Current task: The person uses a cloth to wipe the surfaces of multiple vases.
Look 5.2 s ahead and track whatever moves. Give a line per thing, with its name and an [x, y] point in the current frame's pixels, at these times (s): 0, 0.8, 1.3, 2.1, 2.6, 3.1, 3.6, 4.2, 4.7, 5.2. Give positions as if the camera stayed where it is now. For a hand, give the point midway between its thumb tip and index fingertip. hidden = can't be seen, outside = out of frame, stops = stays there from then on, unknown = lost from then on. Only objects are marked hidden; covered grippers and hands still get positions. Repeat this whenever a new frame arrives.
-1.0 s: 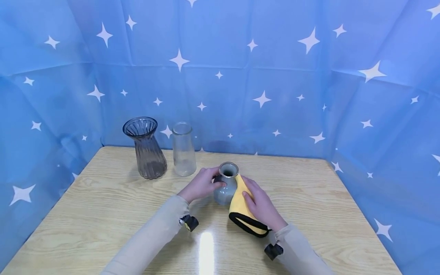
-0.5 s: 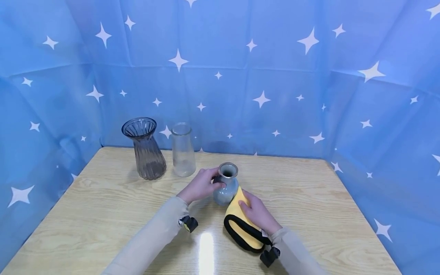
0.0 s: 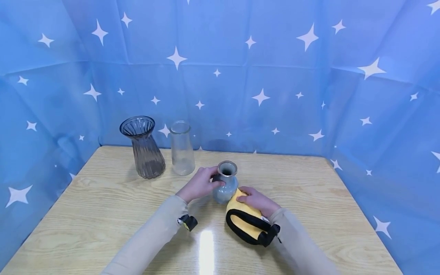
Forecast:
yellow cloth with black trim: [245, 217] [241, 206] [246, 198] [240, 208] [240, 217] [243, 219] [245, 222] [242, 206] [237, 200] [244, 208]
right hand: [242, 195] [242, 180] [248, 172] [248, 182] [243, 192] [243, 197] [244, 199] [246, 181] [243, 171] [246, 182]

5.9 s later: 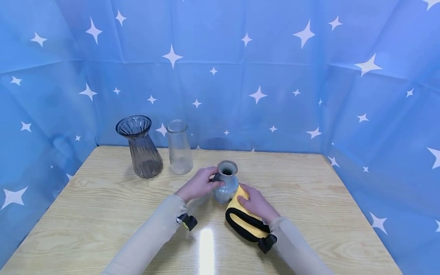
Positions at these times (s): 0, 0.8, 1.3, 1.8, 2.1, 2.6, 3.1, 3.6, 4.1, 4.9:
yellow cloth with black trim: [243, 215] [241, 216] [245, 205] [242, 202] [245, 195] [241, 196] [245, 204] [246, 213] [242, 218] [249, 202]
right hand: [242, 190] [240, 194] [245, 181] [241, 177] [246, 170] [241, 172] [244, 181] [244, 189] [240, 196] [247, 178]

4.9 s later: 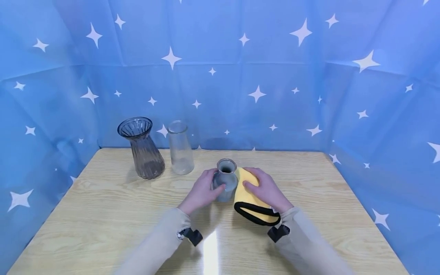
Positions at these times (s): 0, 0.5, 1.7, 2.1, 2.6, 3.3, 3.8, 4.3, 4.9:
yellow cloth with black trim: [250, 201] [244, 209] [245, 188] [243, 193] [246, 201] [243, 212] [241, 215] [244, 205] [239, 202]
right hand: [248, 177] [243, 187] [248, 163] [243, 169] [245, 177] [241, 193] [243, 194] [246, 184] [240, 178]

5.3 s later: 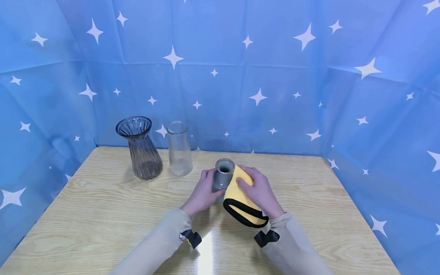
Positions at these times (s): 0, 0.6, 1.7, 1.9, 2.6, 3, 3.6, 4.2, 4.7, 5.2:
yellow cloth with black trim: [240, 199] [239, 204] [237, 216] [238, 217] [242, 208] [239, 200] [239, 195] [239, 201] [236, 208] [236, 212]
right hand: [243, 173] [241, 181] [237, 197] [238, 197] [243, 185] [241, 177] [242, 169] [240, 180] [243, 182] [239, 188]

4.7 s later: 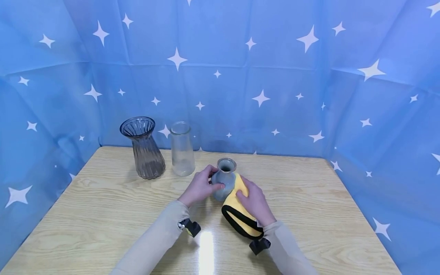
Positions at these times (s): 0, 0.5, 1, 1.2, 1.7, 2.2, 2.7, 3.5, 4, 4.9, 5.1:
yellow cloth with black trim: [238, 209] [238, 212] [238, 216] [238, 214] [241, 205] [238, 201] [242, 194] [239, 204] [239, 216] [242, 206] [243, 202]
right hand: [245, 183] [241, 189] [240, 196] [240, 193] [245, 181] [242, 175] [248, 168] [247, 178] [243, 192] [248, 183] [248, 178]

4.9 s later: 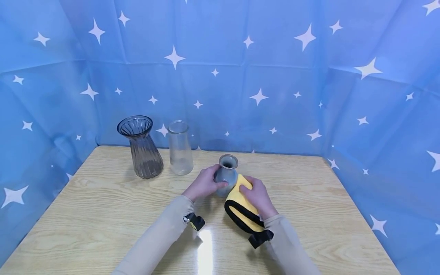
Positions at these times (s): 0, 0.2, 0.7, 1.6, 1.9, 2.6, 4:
small blue-grey ceramic vase: [227, 176] [227, 177] [226, 178] [227, 179] [227, 179] [229, 169] [223, 160]
yellow cloth with black trim: [241, 205] [241, 201] [243, 195] [242, 202] [245, 214] [261, 211] [285, 196]
left hand: [232, 175] [232, 174] [232, 175] [231, 175] [231, 175] [232, 163] [214, 165]
right hand: [246, 182] [246, 177] [245, 168] [247, 179] [244, 192] [258, 190] [285, 175]

